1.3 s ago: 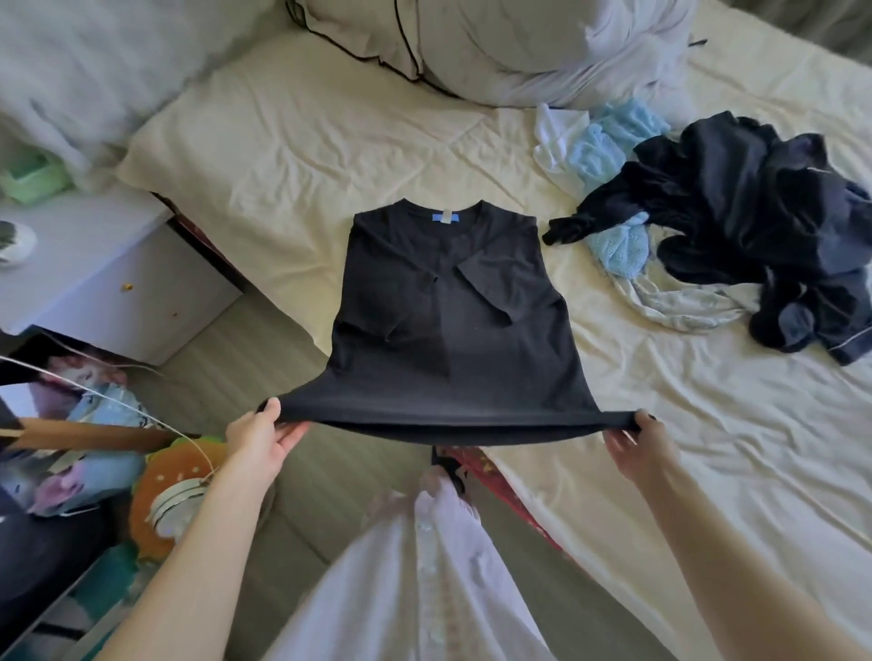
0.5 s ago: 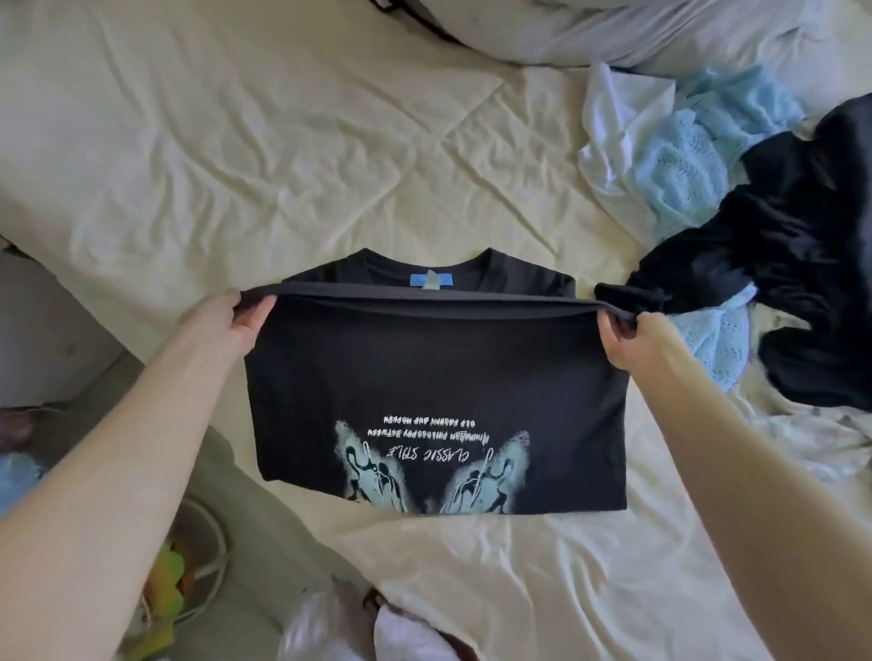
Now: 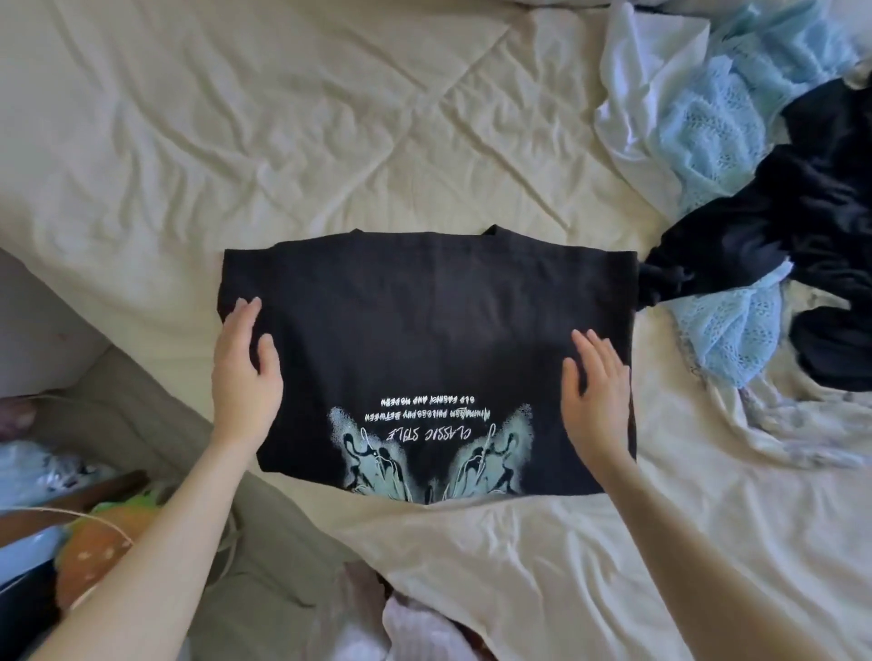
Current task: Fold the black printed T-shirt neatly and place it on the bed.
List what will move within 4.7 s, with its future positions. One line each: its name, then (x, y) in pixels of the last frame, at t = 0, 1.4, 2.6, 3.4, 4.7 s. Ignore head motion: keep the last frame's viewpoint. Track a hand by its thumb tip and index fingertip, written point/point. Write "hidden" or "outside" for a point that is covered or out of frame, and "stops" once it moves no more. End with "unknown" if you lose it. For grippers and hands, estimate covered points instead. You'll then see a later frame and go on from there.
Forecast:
black butterfly-print T-shirt: (429, 361) (426, 372) (536, 367) (545, 370) (549, 412)
left hand: (262, 336)/(254, 300) (235, 477)/(242, 476) (479, 504)/(507, 462) (421, 504)/(467, 461) (461, 360)/(460, 351)
right hand: (569, 363)/(573, 334) (626, 480)/(649, 470) (626, 461)/(627, 462) (625, 480)/(619, 479) (669, 378)/(674, 390)

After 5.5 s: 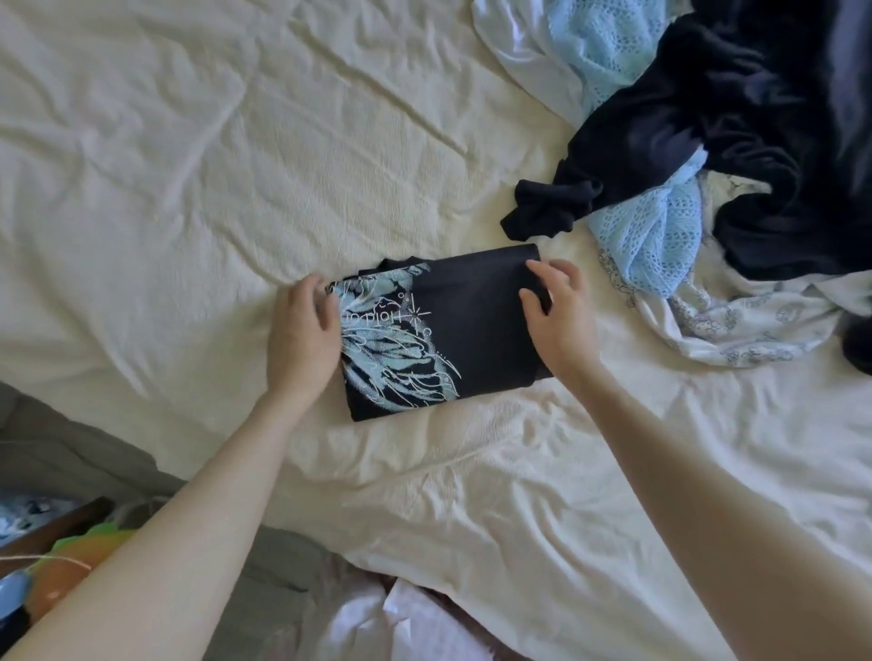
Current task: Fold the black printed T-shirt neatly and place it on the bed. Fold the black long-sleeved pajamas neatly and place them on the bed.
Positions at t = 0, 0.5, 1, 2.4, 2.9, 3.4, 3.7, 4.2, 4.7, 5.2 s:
black butterfly-print T-shirt: (443, 331) (450, 342) (449, 546) outside outside outside outside stops
black pajama shirt with white piping: (842, 102) (842, 102) (842, 102) (842, 102) (842, 102) (842, 102) (842, 102) (842, 102) (869, 122) outside
left hand: (331, 291)/(321, 273) (350, 325)/(355, 323) (327, 523)/(344, 514) outside outside outside outside (704, 429)/(731, 338) (692, 417)/(708, 328) (698, 406)/(716, 328)
right hand: (529, 285)/(534, 261) (524, 328)/(528, 335) (563, 593)/(552, 564) outside outside outside outside outside outside outside

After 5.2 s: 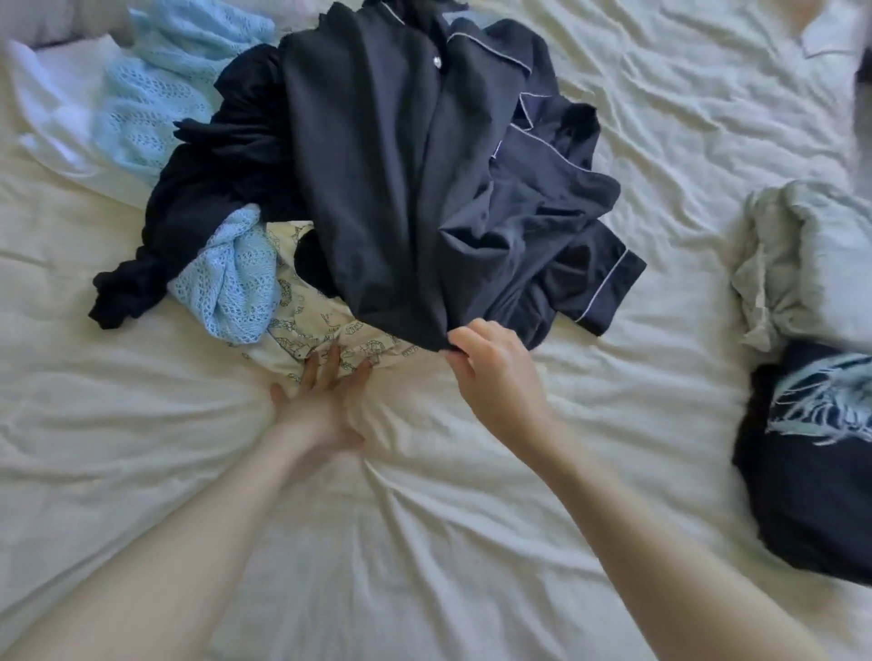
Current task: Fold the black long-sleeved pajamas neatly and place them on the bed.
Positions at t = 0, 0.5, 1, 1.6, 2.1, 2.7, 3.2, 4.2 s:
black pajama shirt with white piping: (443, 184) (456, 389) (451, 464) (442, 478) (442, 476) (472, 517) (576, 461) hidden
left hand: (361, 437)/(362, 354) (463, 565)/(534, 516) outside (505, 488)/(510, 465) (594, 382)/(617, 356) (505, 382)/(514, 379) unknown
right hand: (454, 350)/(455, 355) outside (620, 568)/(616, 548) (604, 621)/(569, 586) (614, 569)/(616, 567) (715, 586)/(724, 577) unknown

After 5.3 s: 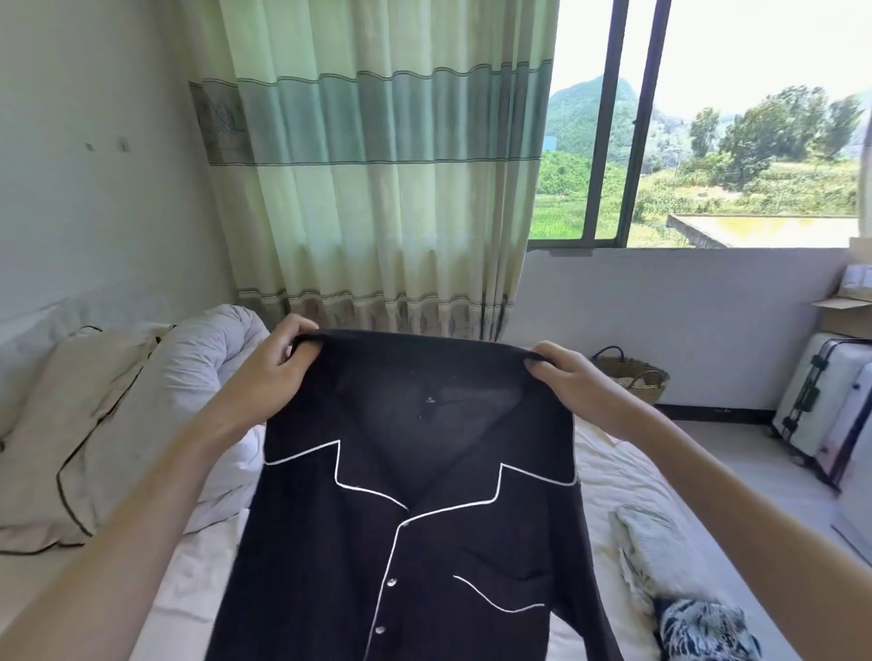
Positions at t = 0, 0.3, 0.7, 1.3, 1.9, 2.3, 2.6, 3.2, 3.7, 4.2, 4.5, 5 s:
black pajama shirt with white piping: (416, 525) (440, 542) (406, 548) (357, 548) (295, 589) (264, 616) (253, 655) outside outside outside outside hidden
left hand: (319, 333)/(326, 340) (331, 384)/(351, 396) (308, 363)/(327, 373) (263, 344)/(286, 351) (236, 352)/(253, 359) (193, 357)/(213, 365) (177, 391)/(186, 401) (126, 441)/(150, 456) outside outside unknown
right hand: (523, 360)/(525, 376) (522, 366)/(528, 382) (516, 374)/(507, 383) (502, 370)/(464, 357) (453, 556)/(429, 562) (404, 489)/(403, 513) (416, 580)/(389, 545) (427, 448)/(414, 469) outside/(373, 637) outside outside outside/(103, 656)

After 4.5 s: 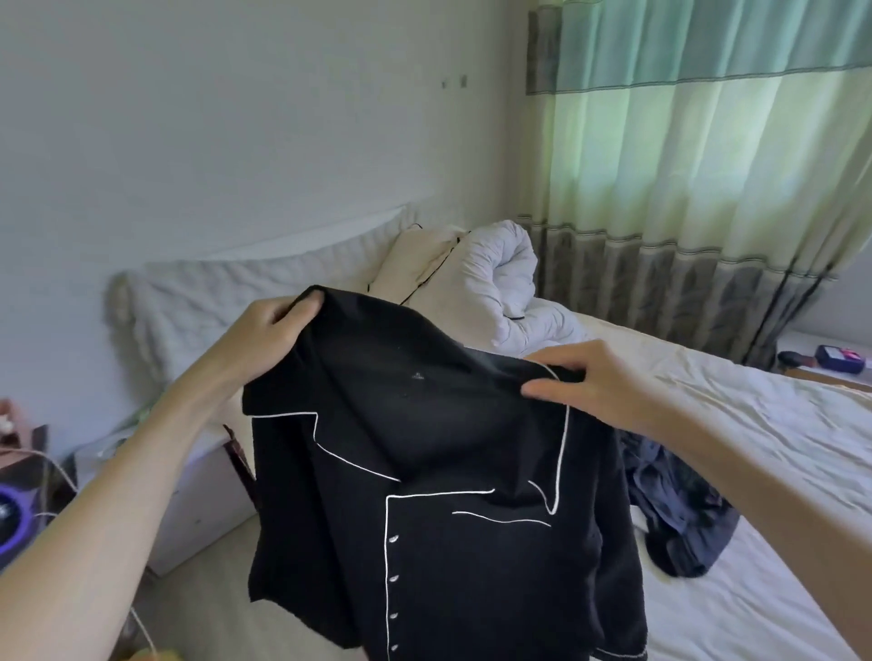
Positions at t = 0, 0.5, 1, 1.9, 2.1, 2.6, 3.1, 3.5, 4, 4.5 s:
black pajama shirt with white piping: (436, 504) (377, 486) (370, 500) (322, 465) (349, 417) (389, 396) (397, 430) (403, 441) (398, 462) (404, 464)
left hand: (325, 284)/(340, 319) (280, 313)/(287, 314) (250, 339)/(229, 371) (252, 330)/(254, 326) (288, 294)/(284, 294) (364, 320)/(354, 318) (381, 358)/(371, 358) (388, 441)/(388, 429) (433, 557)/(440, 536) (443, 554)/(455, 538)
right hand: (517, 389)/(511, 373) (491, 296)/(511, 325) (488, 290)/(518, 326) (463, 316)/(470, 335) (447, 280)/(469, 294) (436, 316)/(451, 322) (439, 363)/(448, 367) (442, 439)/(446, 432) (482, 538)/(479, 542) (513, 540)/(516, 556)

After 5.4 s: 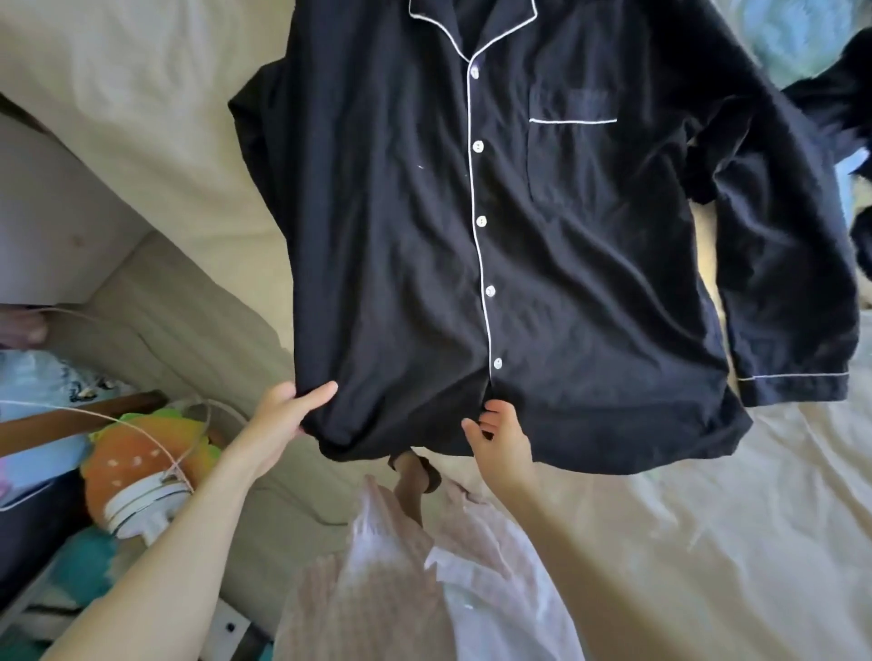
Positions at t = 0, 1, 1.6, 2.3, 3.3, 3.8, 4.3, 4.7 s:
black pajama shirt with white piping: (490, 218) (484, 229) (485, 199) (468, 137) (466, 129) (494, 150) (519, 170) (529, 156)
left hand: (335, 386)/(336, 386) (324, 447)/(319, 450) (233, 226)/(246, 219) outside outside (400, 110)/(387, 57) (405, 81)/(404, 76) (538, 236)/(597, 191)
right hand: (465, 418)/(482, 405) (518, 436)/(505, 449) (423, 221)/(444, 173) (442, 177)/(457, 136) (438, 167)/(457, 128) (547, 219)/(549, 217) (565, 222)/(547, 224) (694, 283)/(658, 300)

